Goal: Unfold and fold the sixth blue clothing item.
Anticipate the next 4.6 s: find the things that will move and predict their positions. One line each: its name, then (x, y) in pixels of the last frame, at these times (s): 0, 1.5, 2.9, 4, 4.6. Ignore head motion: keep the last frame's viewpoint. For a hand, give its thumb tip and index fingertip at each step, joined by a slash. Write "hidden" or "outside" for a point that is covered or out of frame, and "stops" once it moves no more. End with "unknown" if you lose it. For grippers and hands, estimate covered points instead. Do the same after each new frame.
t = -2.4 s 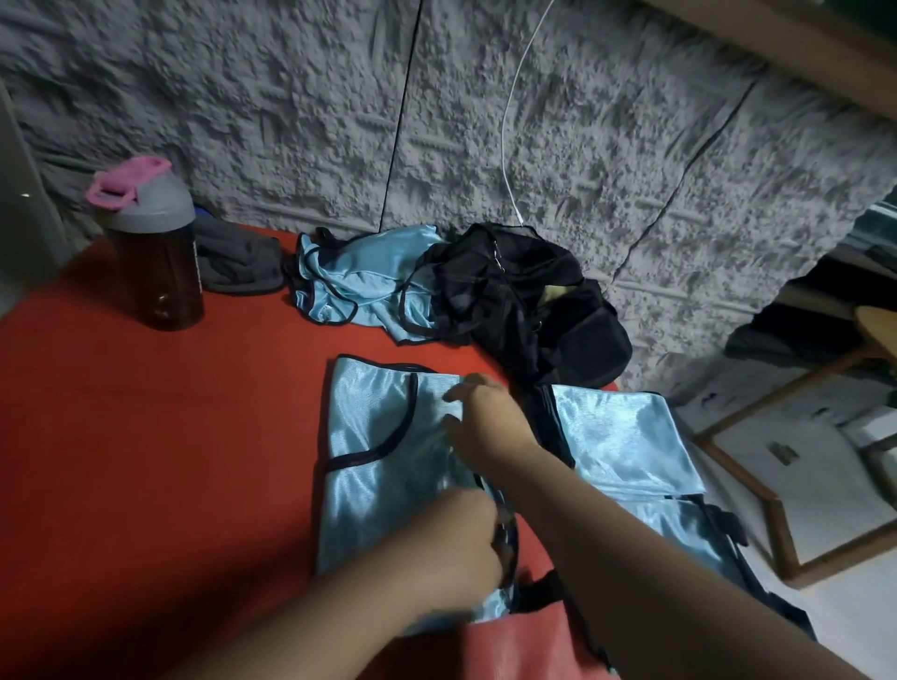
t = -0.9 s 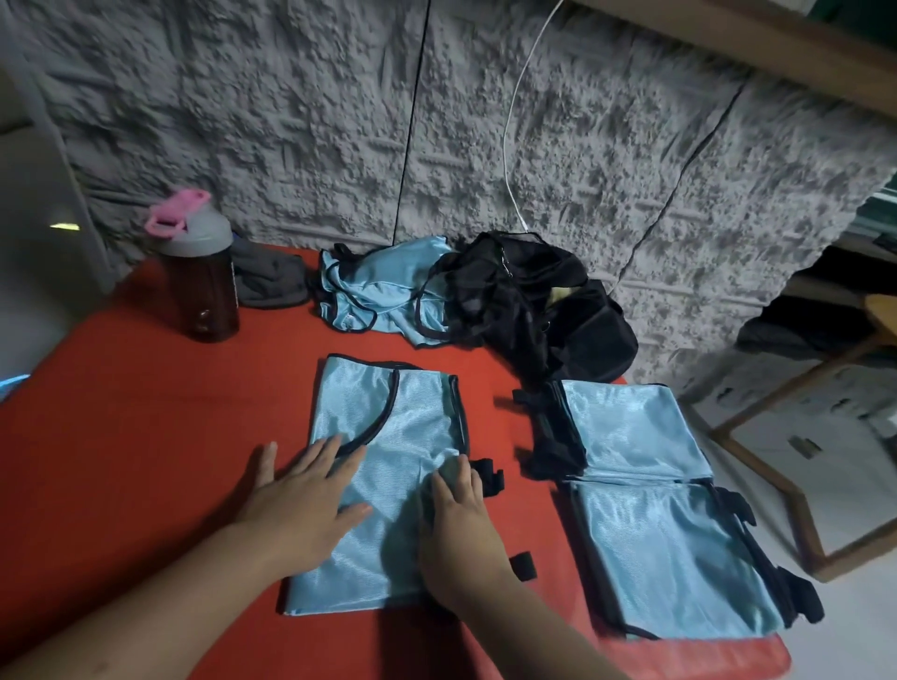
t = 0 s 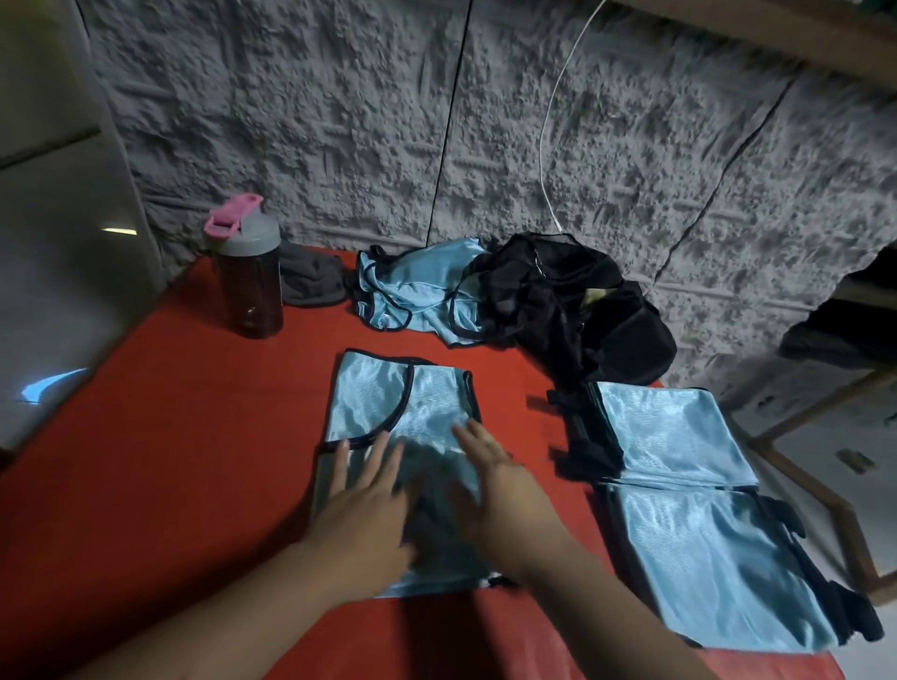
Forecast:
light blue satin vest with black trim: (413, 470) (404, 481) (391, 484) (401, 476) (414, 482)
left hand: (418, 536)/(427, 466) (417, 529)/(395, 462) (400, 387)/(382, 357) (379, 498)/(383, 455) (332, 568)/(343, 572)
right hand: (454, 481)/(452, 422) (412, 404)/(433, 373) (411, 417)/(426, 382) (428, 477)/(415, 450) (475, 611)/(446, 553)

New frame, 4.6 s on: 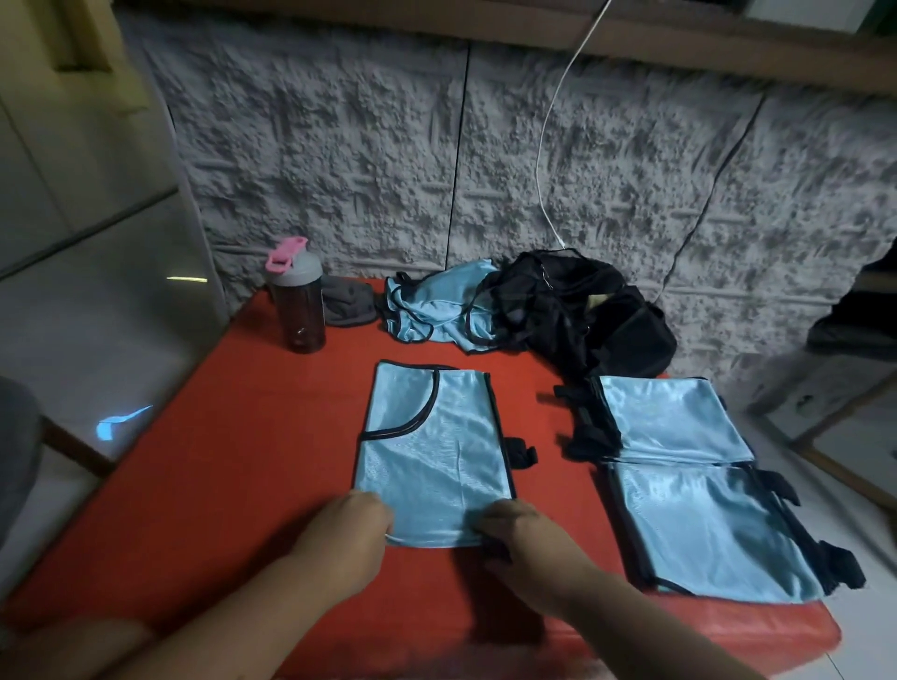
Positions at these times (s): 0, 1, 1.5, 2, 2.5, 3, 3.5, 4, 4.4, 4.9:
light blue satin vest with black trim: (435, 457) (433, 448) (426, 502) (425, 469) (421, 463) (425, 455) stops
left hand: (371, 523)/(380, 529) (360, 512)/(379, 507) (365, 563)/(378, 549) (371, 435)/(372, 419) (367, 424)/(363, 418) (359, 440)/(381, 401) (363, 433)/(368, 409) (421, 450)/(420, 427) (423, 447)/(400, 404) (422, 445)/(401, 405)
right hand: (488, 561)/(464, 517) (511, 531)/(476, 503) (535, 560)/(510, 551) (494, 438)/(489, 411) (493, 437)/(486, 423) (501, 414)/(495, 396) (511, 393)/(519, 378) (430, 476)/(439, 454) (442, 464)/(464, 421) (480, 492)/(463, 440)

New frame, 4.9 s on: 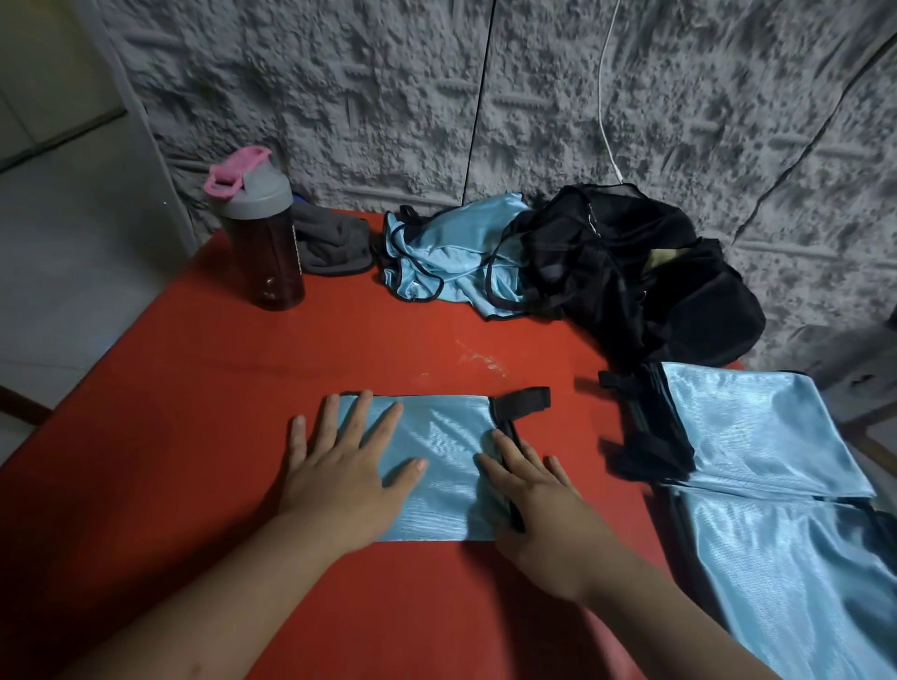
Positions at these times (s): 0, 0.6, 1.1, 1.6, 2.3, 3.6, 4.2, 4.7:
light blue satin vest with black trim: (432, 467) (434, 467) (434, 466) (440, 466) (430, 468) (496, 516) (496, 504) (491, 494)
left hand: (421, 453)/(394, 392) (421, 454)/(396, 393) (432, 464)/(395, 392) (443, 465)/(432, 399) (387, 428)/(402, 382) (450, 457)/(417, 455) (442, 463)/(427, 454) (447, 455)/(438, 427)
right hand: (496, 519)/(477, 444) (495, 530)/(473, 459) (526, 535)/(473, 465) (467, 497)/(476, 437) (498, 478)/(530, 482) (593, 496)/(597, 495) (577, 493)/(577, 493) (563, 515)/(563, 509)

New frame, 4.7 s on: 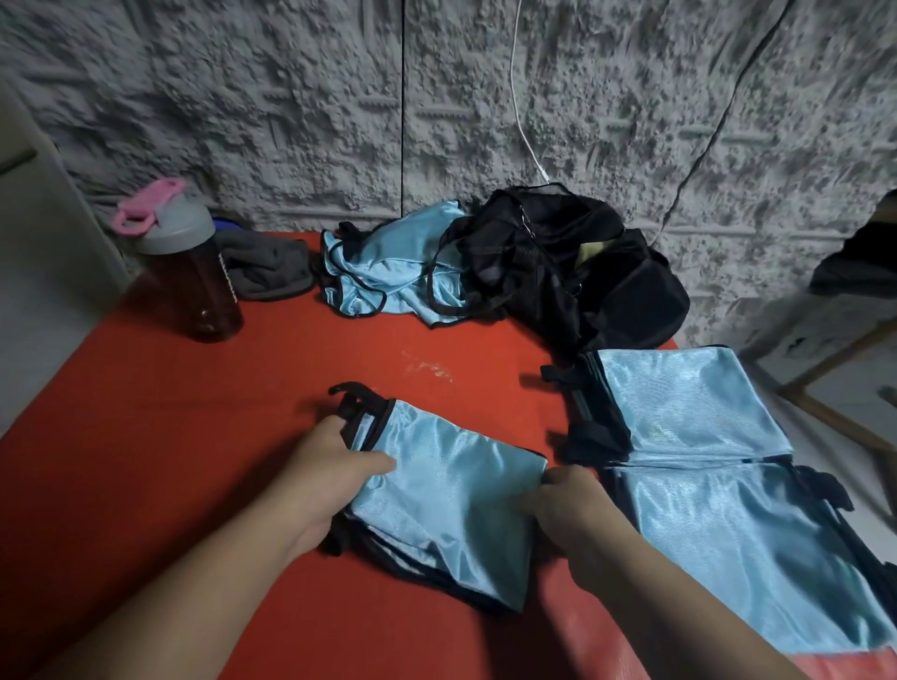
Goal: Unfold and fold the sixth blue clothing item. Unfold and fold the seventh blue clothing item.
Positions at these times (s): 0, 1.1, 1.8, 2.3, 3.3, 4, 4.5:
light blue satin vest with black trim: (442, 501) (446, 504) (529, 506) (773, 554) (725, 549) (725, 512) (725, 512)
left hand: (394, 468)/(384, 441) (373, 501)/(400, 467) (458, 544)/(457, 455) (724, 582)/(688, 487) (584, 557)/(585, 512) (404, 430)/(386, 389) (339, 335)/(332, 317)
right hand: (515, 511)/(514, 505) (534, 489)/(519, 485) (625, 492)/(583, 450) (853, 535)/(791, 470) (712, 492)/(717, 449) (551, 423)/(591, 372) (373, 338)/(383, 332)

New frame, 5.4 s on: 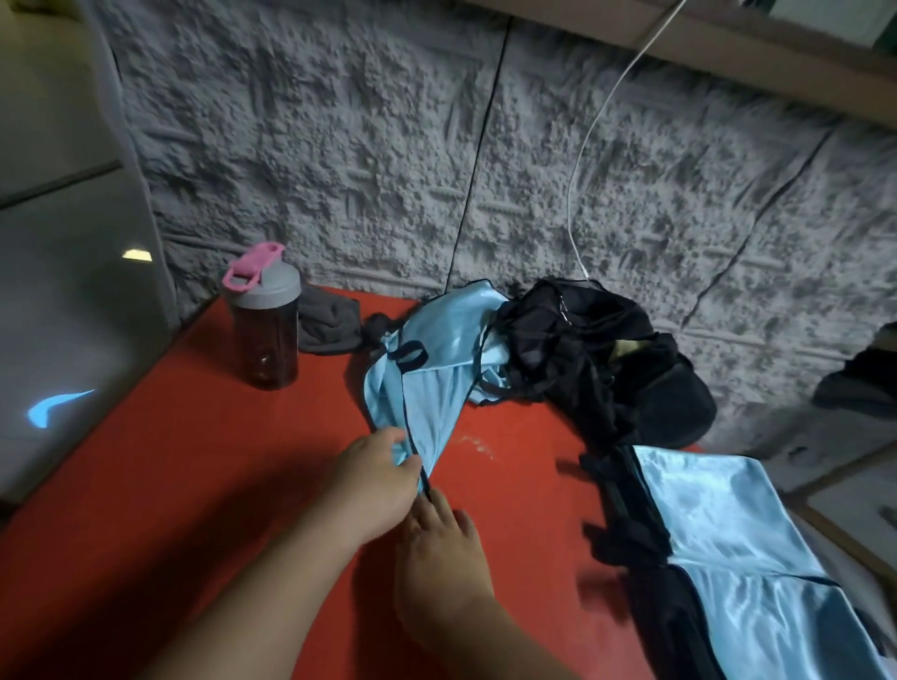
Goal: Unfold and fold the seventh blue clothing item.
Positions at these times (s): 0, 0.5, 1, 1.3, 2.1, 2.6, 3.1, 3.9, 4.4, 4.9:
light blue satin vest with black trim: (428, 379) (429, 430) (410, 449) (395, 464) (398, 477) (388, 504) (386, 500) (397, 543) (394, 542) (395, 558)
left hand: (415, 453)/(407, 427) (428, 533)/(421, 492) (365, 520)/(339, 500) (341, 535)/(319, 546) (351, 543)/(318, 526) (314, 543)/(301, 561) (324, 565)/(312, 558) (342, 600)/(292, 508) (338, 563)/(315, 488) (373, 570)/(327, 578)
right hand: (405, 562)/(404, 525) (411, 566)/(404, 532) (382, 560)/(392, 500) (403, 589)/(393, 541) (425, 596)/(424, 512) (432, 605)/(437, 567) (455, 535)/(501, 527) (451, 545)/(482, 500) (441, 560)/(463, 505) (442, 552)/(456, 517)

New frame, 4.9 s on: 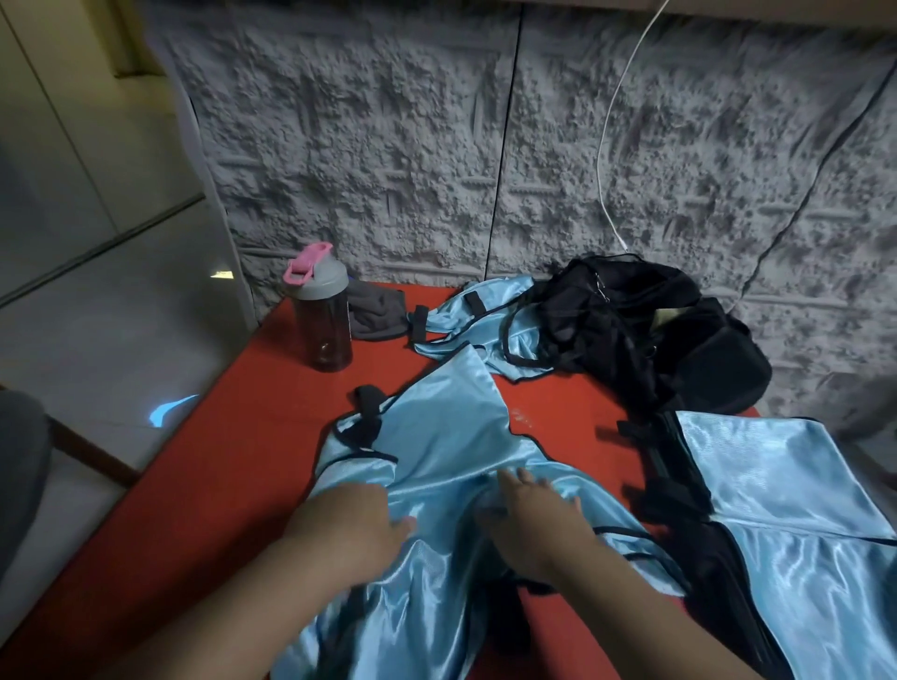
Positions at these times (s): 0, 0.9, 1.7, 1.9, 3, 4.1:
light blue satin vest with black trim: (442, 512) (436, 521) (433, 523) (438, 525) (441, 547) (446, 551)
left hand: (418, 514)/(381, 522) (407, 519)/(403, 469) (403, 502)/(403, 454) (420, 533)/(397, 449) (411, 623)/(424, 481) (432, 519)/(405, 451)
right hand: (480, 504)/(495, 478) (479, 510)/(508, 481) (457, 536)/(493, 477) (465, 512)/(518, 469) (468, 568)/(478, 479) (486, 506)/(540, 474)

